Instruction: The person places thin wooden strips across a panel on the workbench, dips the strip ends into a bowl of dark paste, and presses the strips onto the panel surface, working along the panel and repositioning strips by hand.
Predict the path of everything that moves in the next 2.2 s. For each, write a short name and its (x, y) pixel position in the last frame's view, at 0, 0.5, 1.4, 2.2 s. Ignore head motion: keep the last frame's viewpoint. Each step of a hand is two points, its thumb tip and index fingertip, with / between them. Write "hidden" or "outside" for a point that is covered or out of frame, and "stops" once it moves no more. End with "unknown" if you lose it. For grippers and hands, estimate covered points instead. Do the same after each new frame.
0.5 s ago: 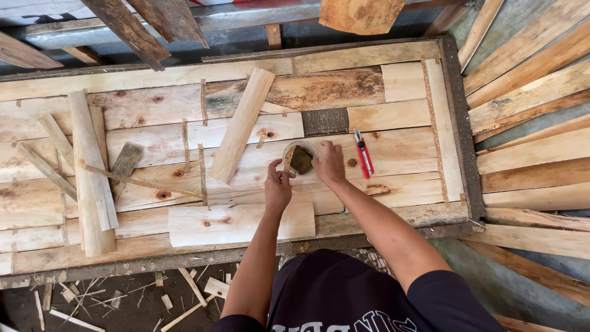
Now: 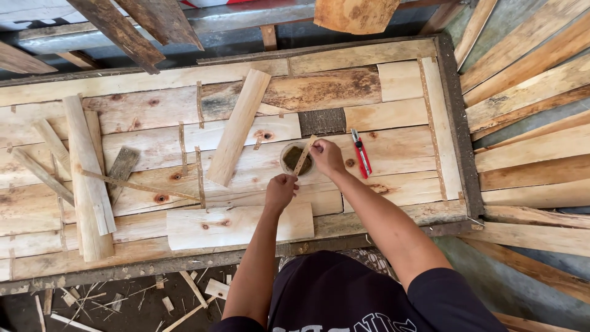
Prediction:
thin tan strip: (305, 155) (305, 152) (297, 157) (295, 171)
left hand: (294, 175)/(297, 182) (294, 166)/(293, 171) (295, 170)/(289, 167) (293, 185)/(289, 184)
right hand: (309, 147)/(313, 147) (295, 167)/(314, 150) stops

